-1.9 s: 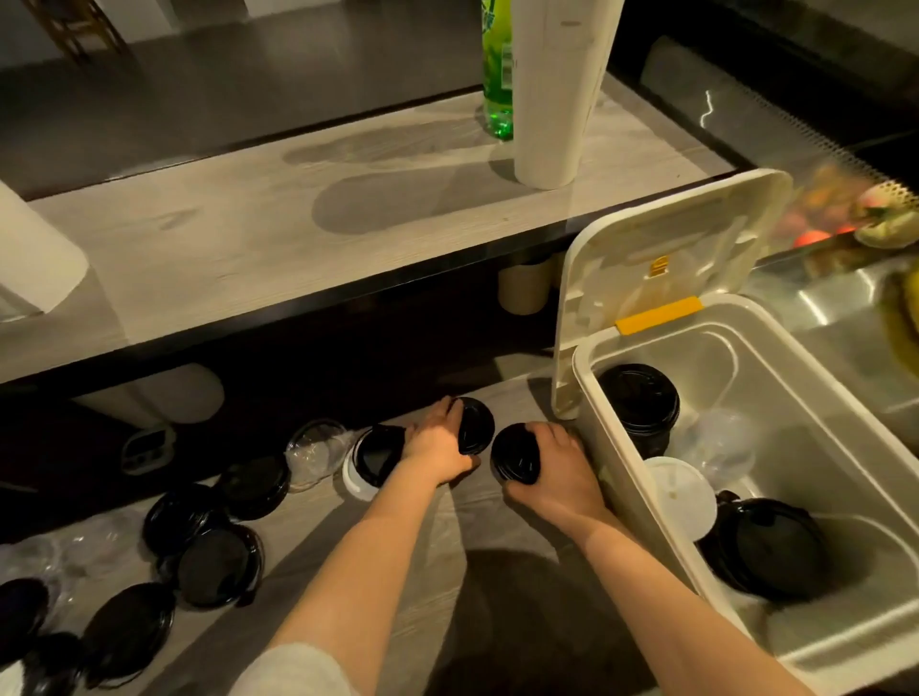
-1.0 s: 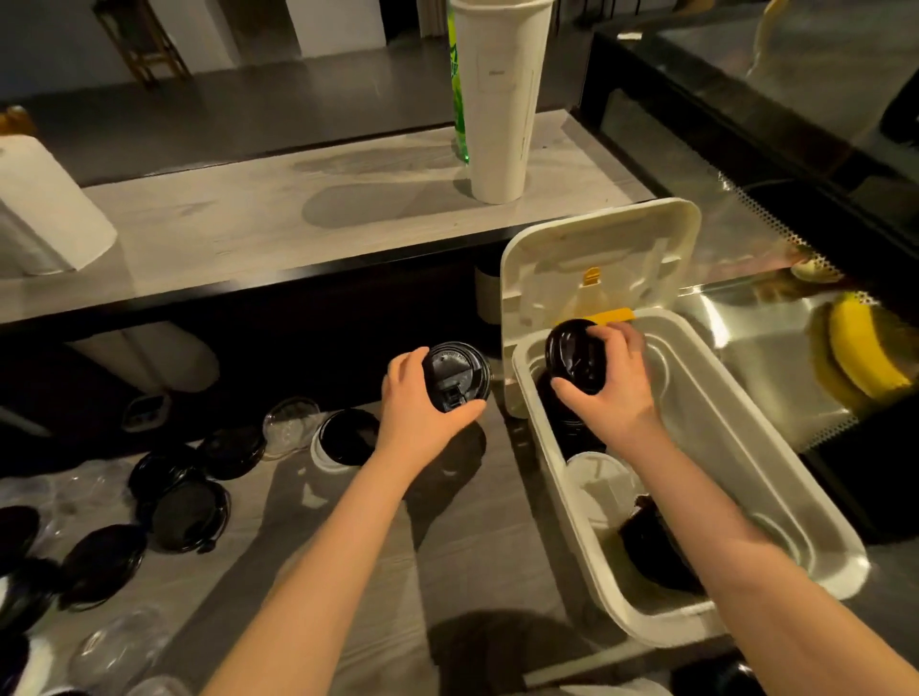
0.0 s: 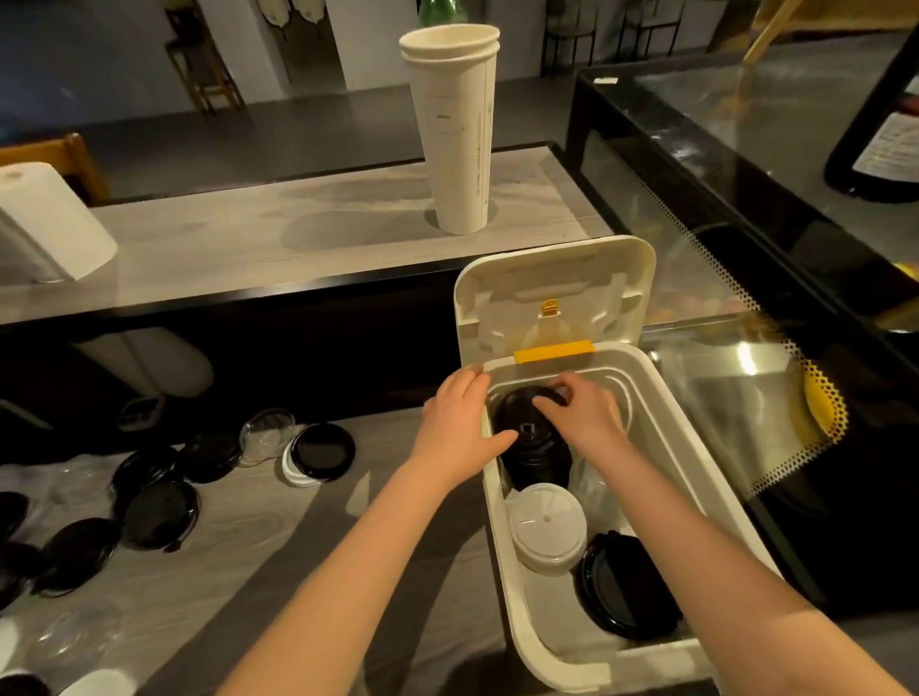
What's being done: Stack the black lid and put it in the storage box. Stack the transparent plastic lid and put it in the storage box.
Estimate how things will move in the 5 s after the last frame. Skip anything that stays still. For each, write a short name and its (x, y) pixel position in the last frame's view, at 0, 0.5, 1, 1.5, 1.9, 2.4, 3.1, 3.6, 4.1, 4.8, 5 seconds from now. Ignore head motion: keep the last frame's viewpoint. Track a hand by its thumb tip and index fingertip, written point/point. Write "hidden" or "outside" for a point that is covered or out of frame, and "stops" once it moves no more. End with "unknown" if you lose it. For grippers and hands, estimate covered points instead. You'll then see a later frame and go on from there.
black cup lid: (323, 449) (323, 449) (323, 449) (318, 450) (356, 432) (383, 386) (620, 544) (621, 584) stops
transparent plastic lid: (266, 435) (266, 435) (266, 435) (266, 435) (262, 429) (307, 391) (506, 405) (539, 436) (601, 450) (597, 466) (601, 467)
left hand: (516, 425)/(487, 364) (419, 437)/(406, 397) (246, 504)/(230, 475) (251, 470)/(254, 435) (264, 440)/(272, 442) (298, 407)/(316, 403) (490, 402)/(504, 372) (516, 433)/(534, 405) (509, 456)/(500, 406) (529, 441)/(531, 398) (461, 423)/(459, 386)
right hand: (536, 393)/(549, 385) (463, 401)/(464, 372) (323, 474)/(331, 448) (297, 482)/(319, 416) (322, 456)/(360, 398) (340, 424)/(384, 340) (598, 588)/(613, 527) (573, 490)/(584, 419) (599, 470)/(593, 400) (599, 492)/(601, 427) (543, 456)/(557, 395)

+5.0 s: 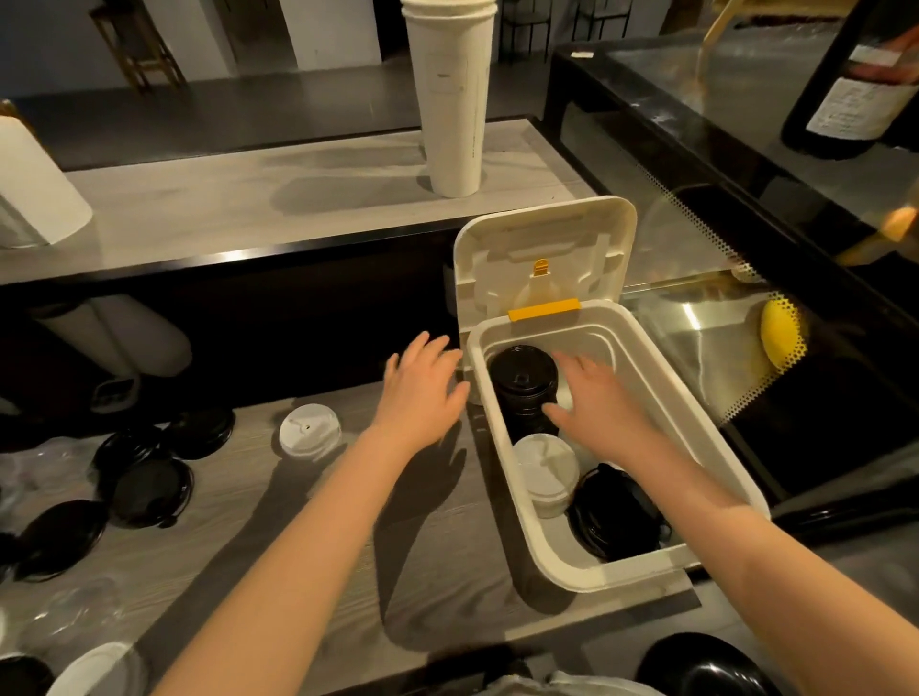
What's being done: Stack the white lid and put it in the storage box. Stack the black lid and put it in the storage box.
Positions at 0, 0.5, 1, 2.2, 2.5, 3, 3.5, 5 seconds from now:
white cup lid: (309, 431) (309, 431) (306, 431) (448, 357) (534, 371) (539, 457) (539, 463) (546, 461)
black cup lid: (151, 491) (151, 491) (159, 488) (356, 383) (420, 368) (457, 376) (462, 383) (613, 511)
left hand: (466, 375)/(460, 342) (239, 451)/(229, 423) (175, 510)/(140, 448) (377, 405)/(328, 338) (447, 388)/(391, 323) (482, 396)/(420, 333) (487, 404)/(424, 338) (539, 406)/(538, 393)
right hand: (543, 401)/(552, 346) (314, 442)/(311, 411) (274, 463)/(294, 402) (414, 390)/(448, 317) (504, 402)/(544, 338) (537, 495)/(529, 441) (548, 494)/(535, 448) (588, 418)/(576, 399)

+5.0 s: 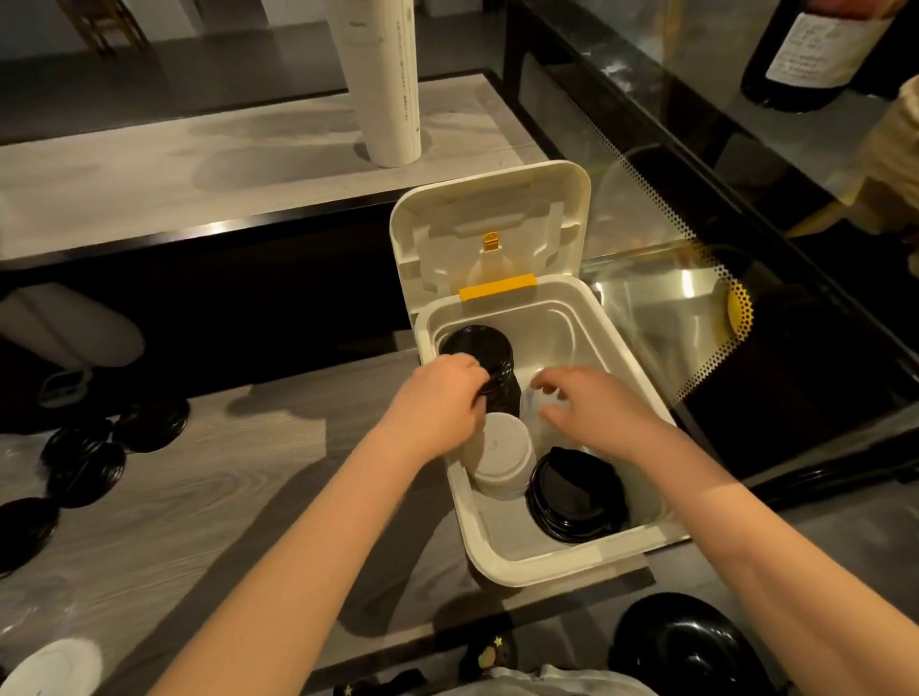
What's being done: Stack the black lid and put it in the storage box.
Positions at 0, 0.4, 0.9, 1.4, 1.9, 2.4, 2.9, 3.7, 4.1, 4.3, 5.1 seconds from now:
black cup lid: outside outside outside outside outside outside (184, 441) (420, 376) (435, 375) (446, 375) (524, 377)
transparent plastic lid: (29, 610) (29, 610) (29, 610) (29, 610) (31, 602) (20, 528) (266, 416) (543, 393) (545, 401) stops
left hand: (485, 392)/(486, 378) (299, 424)/(285, 385) (33, 615)/(22, 580) outside outside outside (203, 465)/(147, 393) (444, 398)/(395, 320) (458, 395)/(410, 320) (473, 396)/(422, 317) (464, 399)/(434, 338)
right hand: (537, 403)/(527, 382) (364, 405)/(353, 365) (150, 593)/(155, 555) (36, 632)/outside (50, 608)/(31, 568) (29, 555)/(47, 483) (272, 439)/(283, 365) (548, 403)/(548, 347) (553, 407)/(536, 360) (552, 411)/(535, 357) (520, 365)/(518, 340)

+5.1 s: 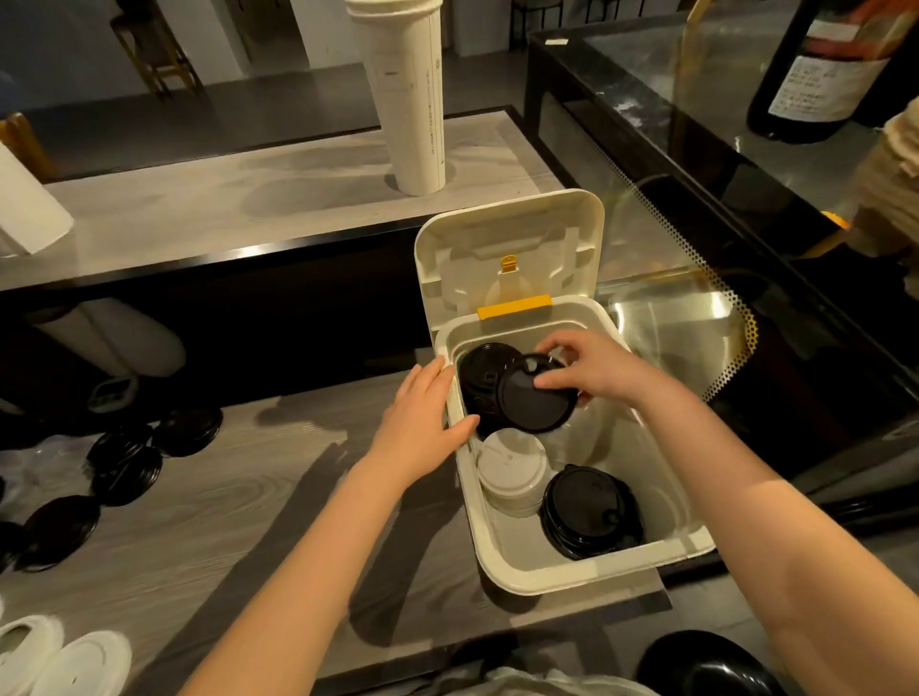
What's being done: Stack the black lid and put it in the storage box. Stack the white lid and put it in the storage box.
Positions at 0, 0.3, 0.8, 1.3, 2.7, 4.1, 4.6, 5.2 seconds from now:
black cup lid: (536, 392) (576, 483) (588, 501) (575, 514) stops
white cup lid: (80, 669) (80, 669) (80, 669) (80, 669) (77, 674) outside outside (107, 462)
white cup lid: (24, 653) (24, 653) (24, 653) (24, 653) (5, 667) outside outside (92, 468)
left hand: (478, 413)/(451, 353) (479, 415)/(453, 355) (478, 414)/(452, 355) (394, 416)/(370, 374) (15, 671)/(4, 606) outside outside (48, 548)/(57, 502)
right hand: (533, 381)/(531, 357) (567, 477)/(556, 449) (596, 478)/(582, 464) (427, 409)/(422, 364) outside/(47, 629) outside outside (92, 458)/(118, 447)

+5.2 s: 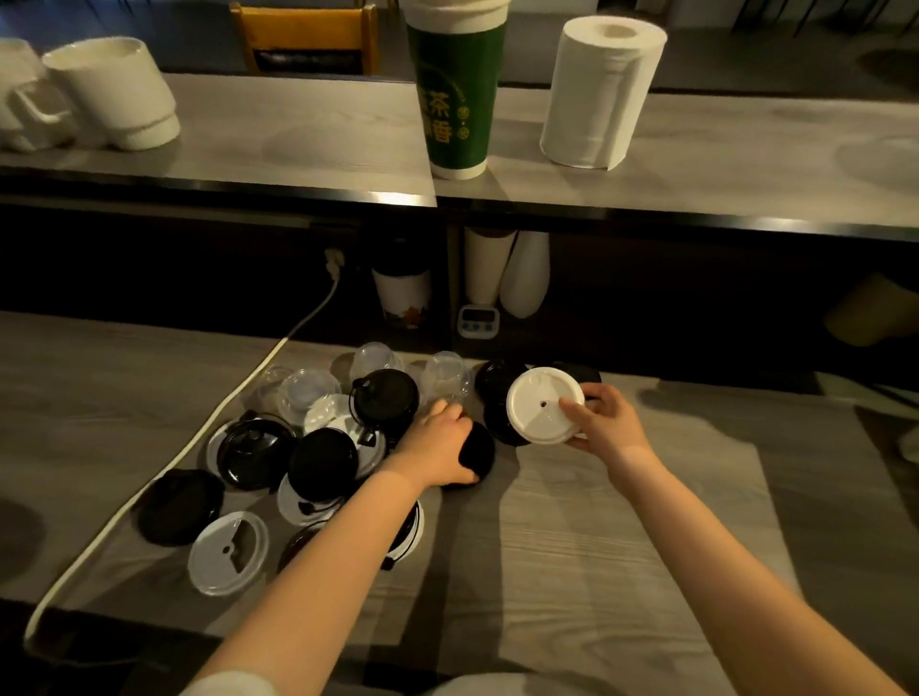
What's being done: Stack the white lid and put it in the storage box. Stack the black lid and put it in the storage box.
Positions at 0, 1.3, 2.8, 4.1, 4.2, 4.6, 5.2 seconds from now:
white cup lid: (544, 405) outside outside outside stops
white cup lid: (544, 409) outside outside hidden hidden hidden hidden
black cup lid: (462, 452) (852, 424) outside outside outside outside outside
left hand: (476, 471)/(466, 423) (882, 464)/(830, 345) outside outside outside outside (887, 481)/(820, 417)
right hand: (560, 401)/(571, 395) outside outside outside outside outside outside

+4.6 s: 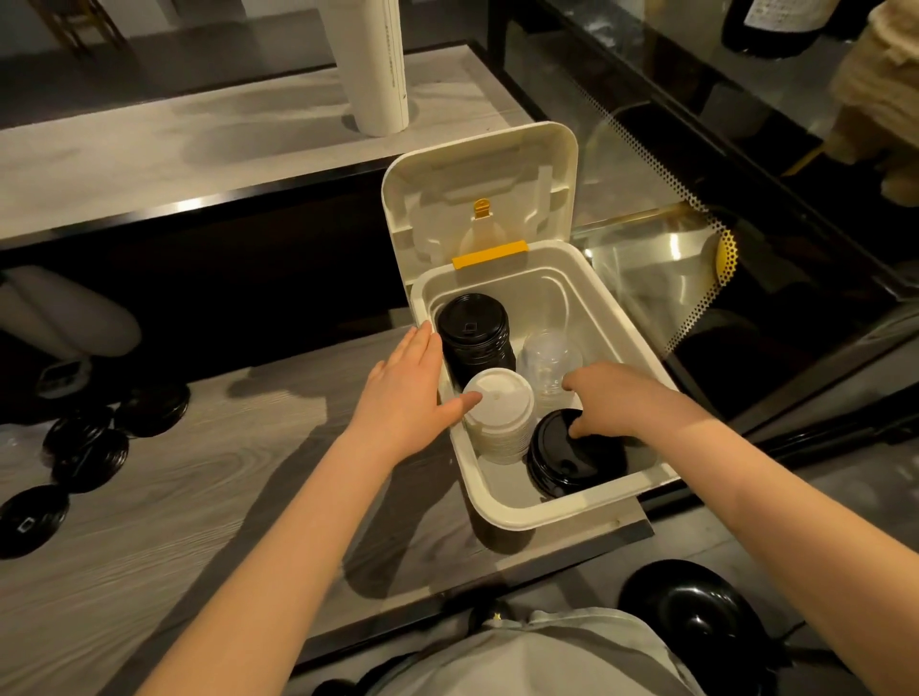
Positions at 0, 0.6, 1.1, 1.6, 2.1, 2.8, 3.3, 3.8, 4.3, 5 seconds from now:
black cup lid: (29, 521) (29, 521) (29, 521) (18, 524) (44, 523) (99, 432) (291, 349) (496, 300) (469, 323) (462, 301)
black cup lid: outside outside outside outside outside outside (162, 393) (335, 335) (354, 341) (501, 347)
left hand: (480, 389)/(437, 316) (234, 416)/(206, 378) (27, 549)/(8, 524) outside outside outside (191, 416)/(130, 336) (363, 357)/(308, 278) (384, 362)/(323, 288) (490, 377)/(463, 290)
right hand: (569, 430)/(566, 392) (292, 389)/(291, 341) (97, 493)/(110, 460) outside (4, 565)/(18, 496) (41, 480)/(81, 391) (245, 386)/(289, 295) (470, 328)/(497, 265) (457, 347)/(464, 309) (520, 327)/(514, 304)

